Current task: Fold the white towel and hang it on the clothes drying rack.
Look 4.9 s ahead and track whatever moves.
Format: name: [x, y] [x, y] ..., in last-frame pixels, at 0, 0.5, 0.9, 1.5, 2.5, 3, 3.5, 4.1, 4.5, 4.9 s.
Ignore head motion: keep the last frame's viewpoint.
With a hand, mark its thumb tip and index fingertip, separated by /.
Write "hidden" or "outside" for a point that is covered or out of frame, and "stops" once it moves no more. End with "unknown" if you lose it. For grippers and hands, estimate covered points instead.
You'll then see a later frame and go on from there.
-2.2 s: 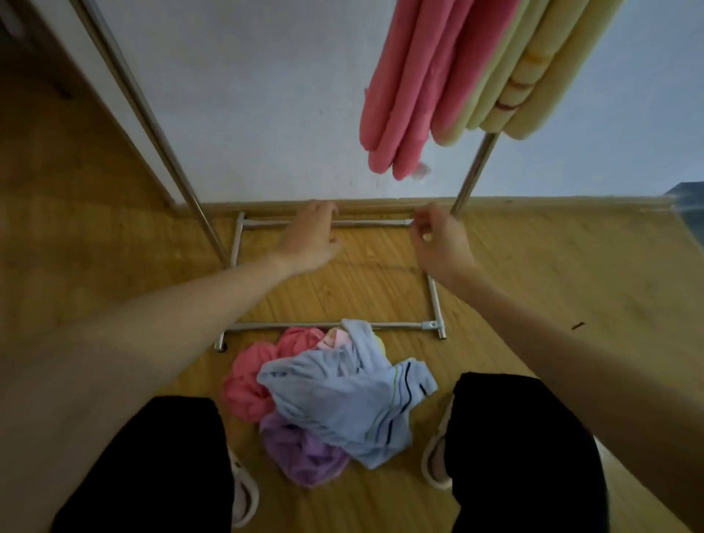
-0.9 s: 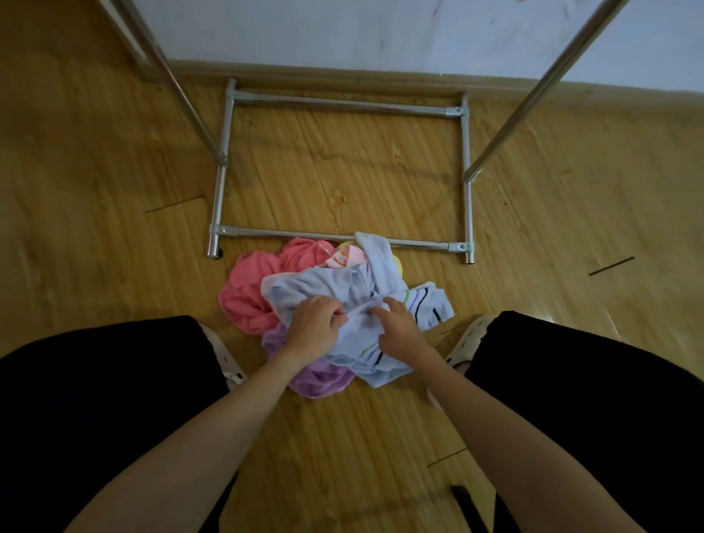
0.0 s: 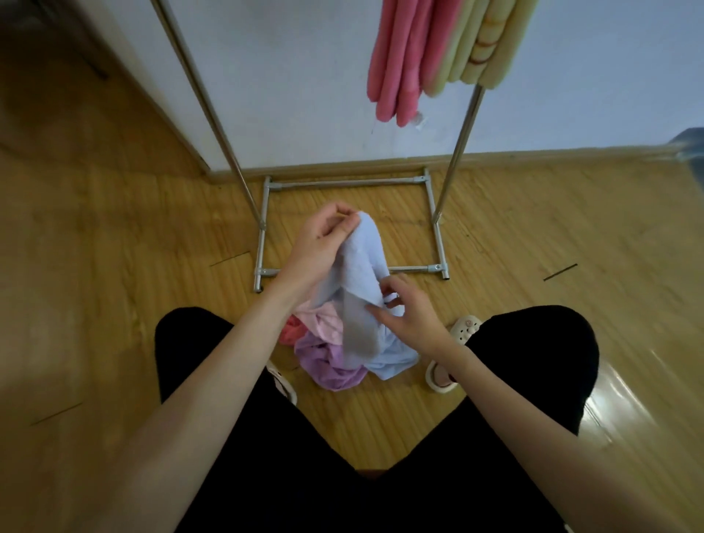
bluish-white towel with stripes: [357, 284] [334, 286] [369, 243] [335, 295] [308, 324] [321, 331] [261, 351] [283, 359] [296, 348] [310, 355]
left hand: [357, 217]/[360, 218] [318, 179]/[324, 178] [342, 155]/[348, 145] [359, 310]/[349, 294] [264, 190]/[280, 183] [251, 178]/[257, 163] [254, 151]/[258, 137] [274, 140]/[279, 126] [241, 133]/[251, 128] [252, 211]/[257, 209]
right hand: [366, 308]/[375, 298] [445, 236]/[440, 238] [446, 136]/[438, 134] [390, 135]/[384, 138] [377, 224]/[375, 214] [398, 211]/[394, 199] [329, 279]/[315, 273] [298, 213]/[332, 223] [375, 220]/[381, 219] [388, 238]/[395, 234]

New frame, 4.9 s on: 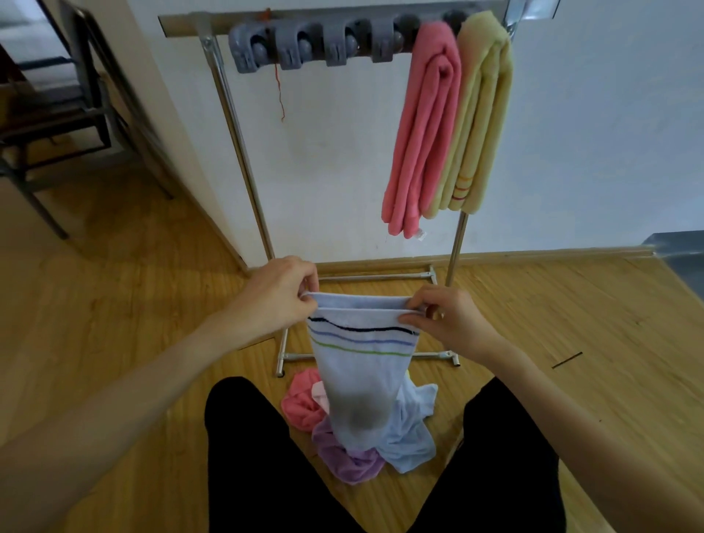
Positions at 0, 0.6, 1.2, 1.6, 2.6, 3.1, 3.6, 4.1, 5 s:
bluish-white towel with stripes: [361, 374] [364, 377] [376, 323] [380, 339] [368, 332] [372, 319] [377, 324] [367, 333] [356, 304]
left hand: [311, 298]/[316, 297] [314, 313]/[309, 315] [338, 229]/[394, 214] [335, 281]/[379, 282] [381, 216]/[370, 225] [397, 201]/[379, 211] [382, 204]/[378, 189] [361, 347]/[358, 326] [382, 278]/[369, 286]
right hand: [401, 317]/[406, 314] [414, 309]/[424, 308] [417, 192]/[420, 195] [392, 208]/[393, 207] [402, 210]/[392, 204] [407, 215]/[392, 192] [409, 200]/[406, 180] [385, 228]/[388, 206] [433, 345]/[437, 335]

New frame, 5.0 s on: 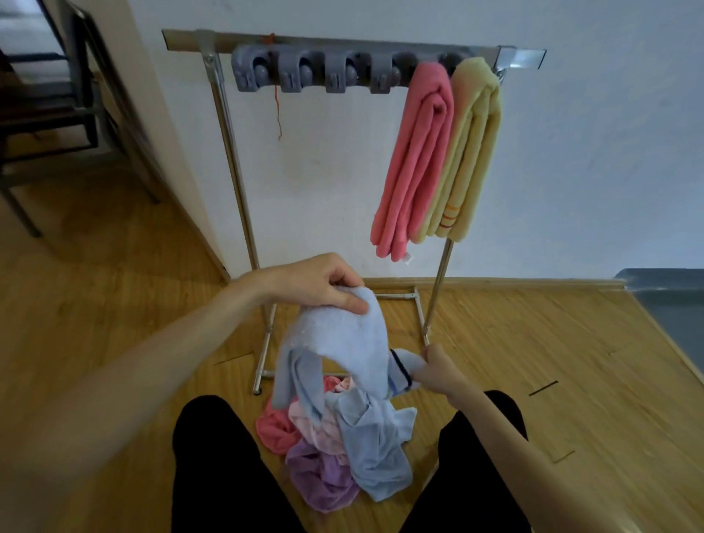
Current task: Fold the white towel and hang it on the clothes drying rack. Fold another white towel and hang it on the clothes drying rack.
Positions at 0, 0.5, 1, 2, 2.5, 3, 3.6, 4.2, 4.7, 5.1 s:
bluish-white towel with stripes: [341, 327] [352, 333] [376, 247] [358, 69] [361, 76] [366, 129] [333, 166] [320, 196] [356, 177] [356, 177]
left hand: [370, 305]/[357, 311] [368, 310]/[355, 315] [323, 269]/[335, 278] [352, 55]/[357, 35] [338, 118]/[358, 92] [375, 145]/[354, 106] [324, 205]/[318, 202] [319, 216]/[315, 211] [339, 272]/[336, 266] [327, 370]/[328, 366]
right hand: [415, 372]/[420, 361] [372, 331]/[375, 334] [414, 274]/[411, 259] [382, 107]/[389, 63] [393, 127]/[402, 96] [383, 151]/[401, 112] [365, 194]/[373, 186] [366, 213]/[374, 195] [372, 277]/[374, 268] [373, 386]/[373, 381]

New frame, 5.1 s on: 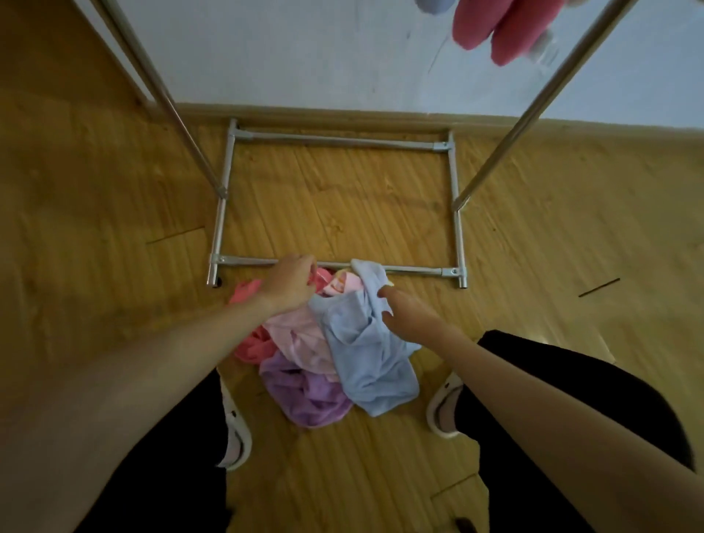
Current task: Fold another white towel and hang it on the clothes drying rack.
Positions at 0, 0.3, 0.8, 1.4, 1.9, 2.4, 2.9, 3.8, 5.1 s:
plain bluish-white towel: [366, 341] [366, 341] [366, 331] [378, 427] outside hidden hidden hidden hidden
left hand: [309, 286]/[311, 276] [334, 337]/[338, 334] [333, 353]/[332, 354] [350, 352]/[342, 364] [207, 282]/[46, 402] unknown
right hand: [385, 311]/[383, 299] [379, 346]/[366, 319] [375, 357]/[380, 353] [439, 360]/[442, 364] [491, 397]/[504, 413] unknown

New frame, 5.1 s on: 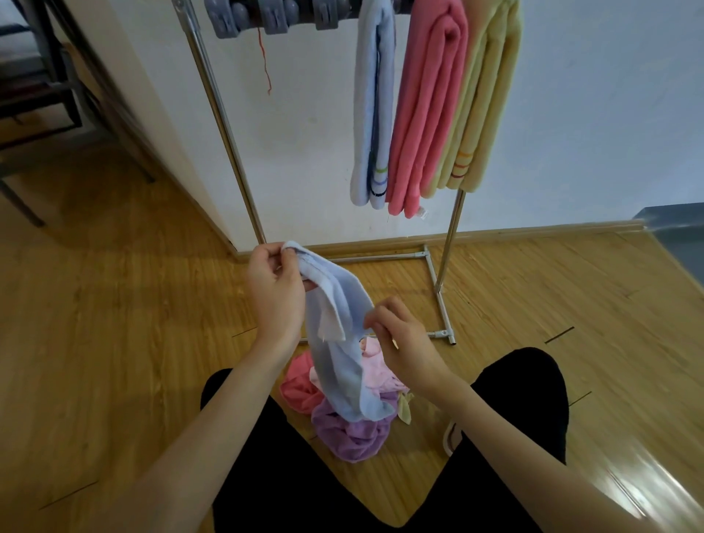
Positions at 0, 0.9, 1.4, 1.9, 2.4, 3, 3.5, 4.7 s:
plain bluish-white towel: [343, 335] [342, 344] [361, 339] [378, 301] [384, 329] [388, 336] [392, 349] [391, 313]
left hand: [284, 246]/[291, 243] [280, 273]/[278, 272] [297, 268]/[300, 265] [311, 157]/[320, 174] [360, 264]/[398, 251] [376, 283]/[384, 285] [393, 256]/[382, 259] [412, 177]/[398, 166]
right hand: [376, 322]/[366, 325] [376, 299]/[376, 301] [418, 268]/[419, 270] [465, 181]/[477, 172] [431, 211]/[439, 191] [417, 217]/[411, 199] [420, 223]/[414, 212] [426, 179]/[413, 157]

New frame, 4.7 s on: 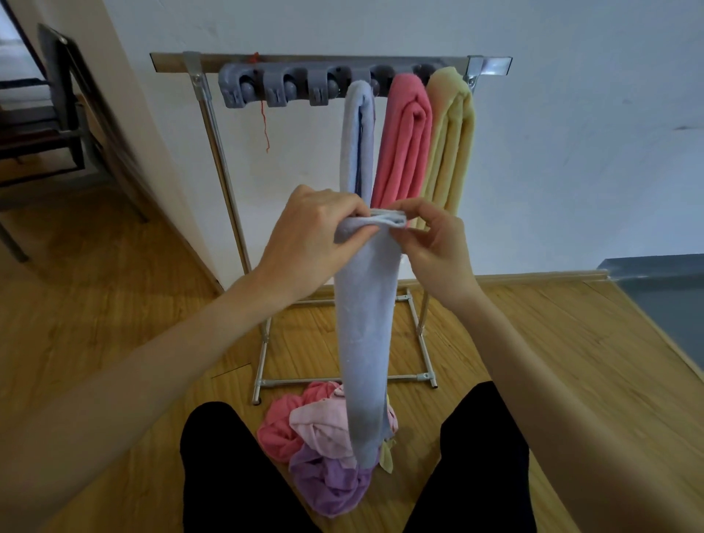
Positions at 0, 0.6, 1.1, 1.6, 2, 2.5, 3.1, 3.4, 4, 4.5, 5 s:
plain bluish-white towel: [365, 341] [364, 339] [372, 349] [353, 355] [355, 341] [355, 274] [357, 105] [359, 62] [367, 161] [370, 165] [363, 167]
left hand: [381, 225]/[371, 216] [354, 367]/[353, 360] [350, 339]/[343, 349] [376, 321]/[369, 330] [360, 311]/[346, 320] [323, 251]/[331, 265] [316, 120]/[338, 102] [311, 85]/[336, 48] [320, 111]/[341, 81] [343, 140]/[356, 102] [326, 192]/[317, 201]
right hand: [395, 228]/[385, 210] [392, 238]/[382, 224] [461, 320]/[465, 310] [394, 341]/[363, 315] [372, 317]/[373, 323] [412, 272]/[391, 264] [395, 115]/[375, 105] [398, 87]/[383, 58] [386, 152]/[380, 128] [387, 151]/[378, 113] [373, 186]/[387, 172]

